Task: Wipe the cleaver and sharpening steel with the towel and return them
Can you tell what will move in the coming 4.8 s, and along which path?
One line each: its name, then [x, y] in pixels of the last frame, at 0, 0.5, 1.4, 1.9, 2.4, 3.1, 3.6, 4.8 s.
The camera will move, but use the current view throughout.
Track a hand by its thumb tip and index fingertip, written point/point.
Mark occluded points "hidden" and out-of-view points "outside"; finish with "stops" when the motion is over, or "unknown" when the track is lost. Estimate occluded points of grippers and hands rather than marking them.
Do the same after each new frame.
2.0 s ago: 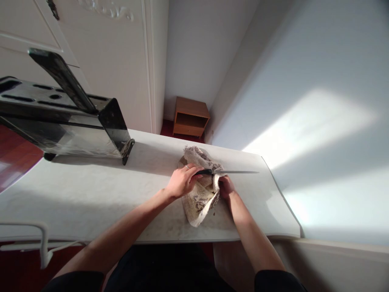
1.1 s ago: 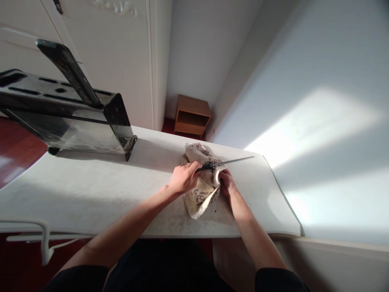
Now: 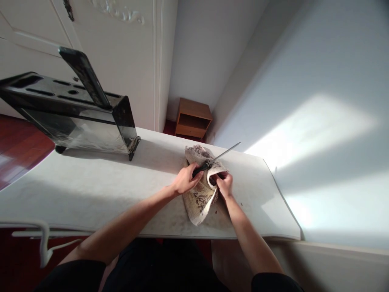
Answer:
cream and brown patterned towel: [201, 191] [200, 193] [201, 190] [200, 188] [200, 190] [200, 187] [201, 186] [210, 181]
right hand: [211, 174]/[212, 174] [214, 173]/[215, 177] [213, 171]/[215, 176] [213, 170]/[212, 172] [211, 171]/[212, 175] [210, 170]/[212, 174] [215, 169]/[217, 175] [227, 164]/[219, 166]

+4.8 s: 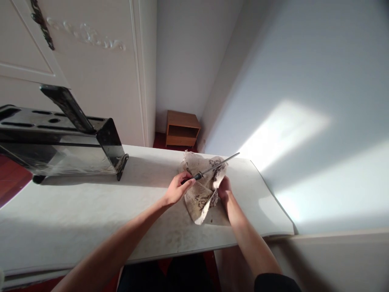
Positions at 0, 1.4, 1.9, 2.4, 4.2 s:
black-handled sharpening steel: [207, 171] [200, 174] [198, 173] [201, 174] hidden
cream and brown patterned towel: [203, 190] hidden [210, 173] [210, 173] [193, 193]
left hand: [195, 179]/[192, 182] [190, 176]/[186, 176] [190, 172]/[183, 174] [193, 177]/[187, 176] unknown

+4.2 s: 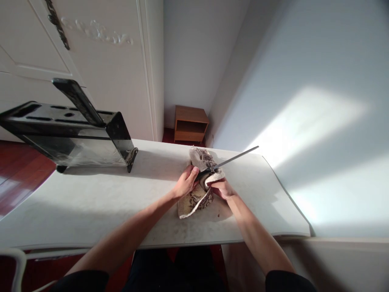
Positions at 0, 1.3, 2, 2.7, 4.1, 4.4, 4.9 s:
black-handled sharpening steel: hidden [223, 163] [219, 161] [222, 159] [216, 162] [208, 163] [186, 152]
cream and brown patterned towel: [199, 187] [202, 172] [203, 187] [202, 177] [203, 187] [202, 187] [204, 184]
right hand: [207, 185]/[206, 176] [212, 170]/[210, 170] [207, 174]/[210, 181] [213, 167]/[211, 170] [218, 164]/[214, 167] [220, 165]/[218, 167] [220, 167]/[221, 165]

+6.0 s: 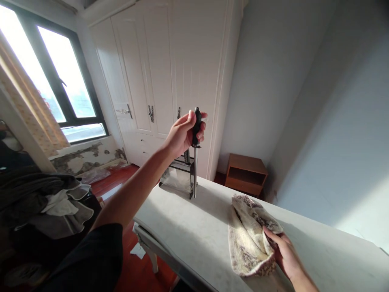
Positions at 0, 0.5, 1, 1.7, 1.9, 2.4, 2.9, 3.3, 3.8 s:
black-handled sharpening steel: [195, 152] [159, 125] [162, 125] [167, 128] [167, 128] [169, 130] [171, 137] [172, 140] [174, 146]
cream and brown patterned towel: [251, 237] [251, 230] stops
left hand: [198, 109]/[206, 115] [159, 81]/[168, 94] [161, 84]/[168, 98] [168, 91]/[172, 103] [169, 92]/[172, 103] [171, 95]/[175, 106] [173, 105]/[176, 114] [174, 113]/[177, 121] [178, 127]/[181, 133]

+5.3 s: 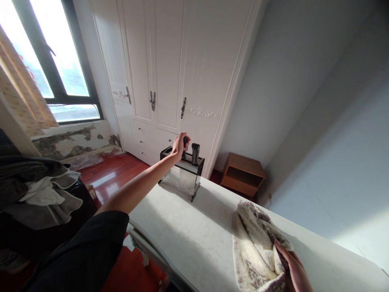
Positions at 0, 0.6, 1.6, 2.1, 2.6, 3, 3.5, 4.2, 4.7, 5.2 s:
cream and brown patterned towel: [259, 247] [259, 247] [258, 246] [257, 246] [265, 259] [302, 291] outside outside outside outside
left hand: [186, 133]/[188, 140] [186, 135]/[188, 142] [177, 131]/[182, 138] [178, 160]/[181, 157] [254, 263]/[255, 248] outside/[281, 284] [267, 265]/[269, 255] outside outside outside
right hand: [275, 239]/[273, 241] [274, 243]/[276, 242] [274, 242]/[273, 241] [275, 240]/[270, 236] [292, 267]/[293, 268] outside outside outside outside outside

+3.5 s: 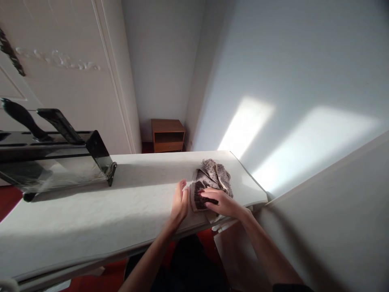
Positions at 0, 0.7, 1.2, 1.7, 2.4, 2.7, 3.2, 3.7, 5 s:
black-handled sharpening steel: [29, 125] [29, 125] [29, 125] [29, 125] [29, 125] [29, 125] [29, 125] [35, 129] [110, 122]
cream and brown patterned towel: [211, 183] [220, 181] [241, 179] [246, 180] [241, 181] stops
black and clear knife block: [56, 164] [56, 164] [56, 164] [56, 164] [56, 164] [56, 164] [56, 164] [56, 167] [119, 154]
left hand: [185, 188]/[186, 182] [227, 208]/[223, 195] [249, 204]/[242, 191] [245, 202]/[240, 188] [145, 188]/[151, 184] [48, 192]/[62, 184] outside outside/[1, 158] [64, 141]/[77, 153]
right hand: [207, 204]/[197, 196] [227, 183]/[225, 173] [246, 178]/[244, 170] [241, 179]/[242, 171] [209, 172]/[207, 174] [180, 173]/[180, 175] [108, 160]/[114, 152] [71, 155]/[85, 130] [139, 148]/[139, 127]

